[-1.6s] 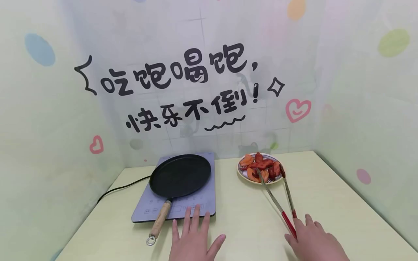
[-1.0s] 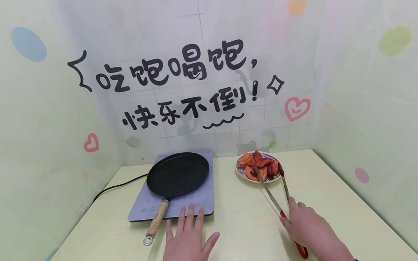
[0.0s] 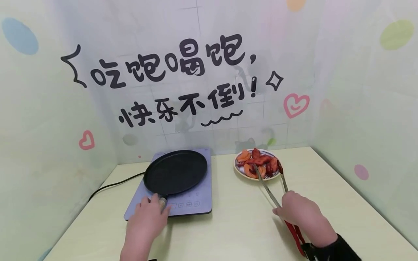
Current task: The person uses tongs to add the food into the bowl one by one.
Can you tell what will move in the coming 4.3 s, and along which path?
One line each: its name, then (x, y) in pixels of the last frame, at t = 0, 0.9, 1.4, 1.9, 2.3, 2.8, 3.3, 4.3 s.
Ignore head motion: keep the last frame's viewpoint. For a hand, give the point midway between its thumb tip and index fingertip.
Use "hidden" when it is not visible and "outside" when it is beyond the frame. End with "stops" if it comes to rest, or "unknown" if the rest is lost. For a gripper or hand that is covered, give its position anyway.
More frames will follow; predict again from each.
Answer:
metal tongs with red handles: (283, 202) (285, 198) (288, 189) (288, 195) (288, 196) (287, 194) (271, 179) (217, 193)
round red food slice: (270, 167) (270, 167) (270, 167) (271, 169) (271, 169) (270, 168) (250, 154) (192, 170)
right hand: (274, 211) (279, 202) (282, 194) (282, 201) (283, 202) (282, 201) (265, 188) (212, 198)

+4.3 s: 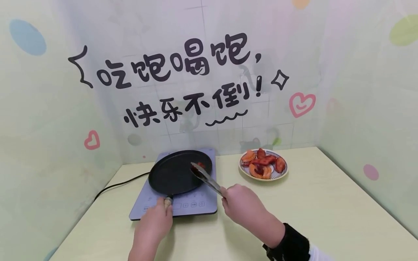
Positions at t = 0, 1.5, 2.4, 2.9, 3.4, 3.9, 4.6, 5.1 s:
metal tongs with red handles: (223, 192) (222, 200) (232, 185) (246, 173) (258, 164) (269, 164) (276, 170) (276, 172)
right hand: (217, 197) (214, 205) (222, 188) (234, 174) (246, 168) (257, 172) (266, 177) (267, 180)

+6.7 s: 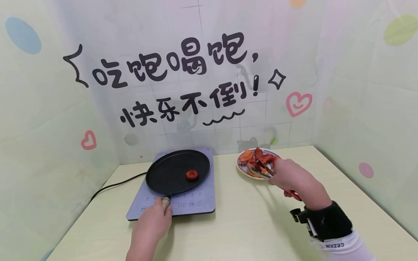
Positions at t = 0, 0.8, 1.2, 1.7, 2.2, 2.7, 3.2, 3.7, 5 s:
metal tongs with red handles: (272, 176) (277, 175) (279, 174) (282, 175) (286, 178) (286, 174) (274, 171) (245, 174) (226, 186)
curved dark red food piece: (255, 168) (258, 167) (259, 166) (260, 166) (259, 168) (256, 162) (242, 157) (211, 154) (201, 161)
right hand: (268, 184) (270, 182) (271, 180) (275, 183) (278, 184) (276, 179) (262, 177) (237, 181) (220, 190)

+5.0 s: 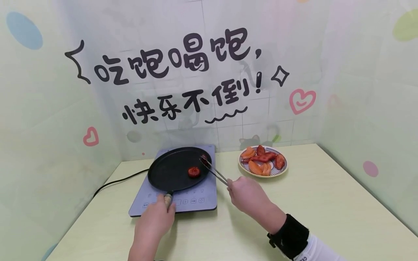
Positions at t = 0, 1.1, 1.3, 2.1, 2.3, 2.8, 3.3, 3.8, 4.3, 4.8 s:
metal tongs with red handles: (230, 185) (234, 181) (238, 172) (272, 147) (278, 146) (292, 152) (295, 168) (294, 175) (287, 177) (284, 178)
right hand: (224, 188) (224, 185) (227, 176) (260, 148) (267, 146) (283, 157) (287, 172) (286, 178) (281, 182) (278, 184)

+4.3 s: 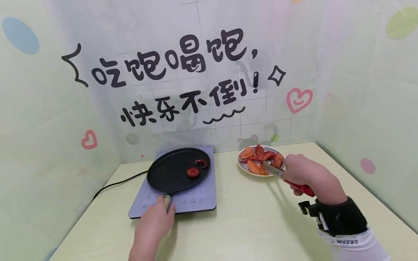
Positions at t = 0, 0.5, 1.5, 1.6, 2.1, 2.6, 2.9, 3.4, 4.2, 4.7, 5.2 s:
metal tongs with red handles: (285, 176) (282, 177) (285, 176) (285, 176) (287, 175) (290, 174) (292, 175) (289, 170) (264, 166) (234, 167) (218, 187)
ridged orange food piece: (265, 169) (265, 169) (267, 167) (267, 167) (269, 167) (270, 167) (269, 166) (263, 159) (230, 144) (199, 137) (179, 159)
right hand: (279, 181) (276, 183) (279, 180) (279, 180) (281, 179) (282, 180) (284, 180) (282, 177) (254, 171) (226, 173) (209, 190)

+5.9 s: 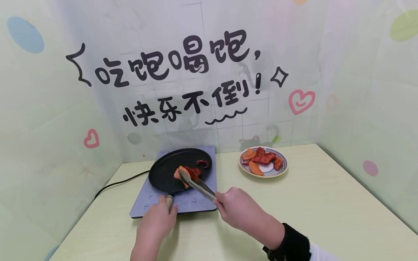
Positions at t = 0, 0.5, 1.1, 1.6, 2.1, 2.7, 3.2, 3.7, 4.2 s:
metal tongs with red handles: (216, 198) (216, 199) (216, 199) (222, 186) (246, 158) (266, 135) (278, 125) (300, 147) (314, 170)
right hand: (210, 203) (210, 204) (210, 204) (214, 191) (235, 164) (259, 138) (275, 130) (298, 154) (314, 174)

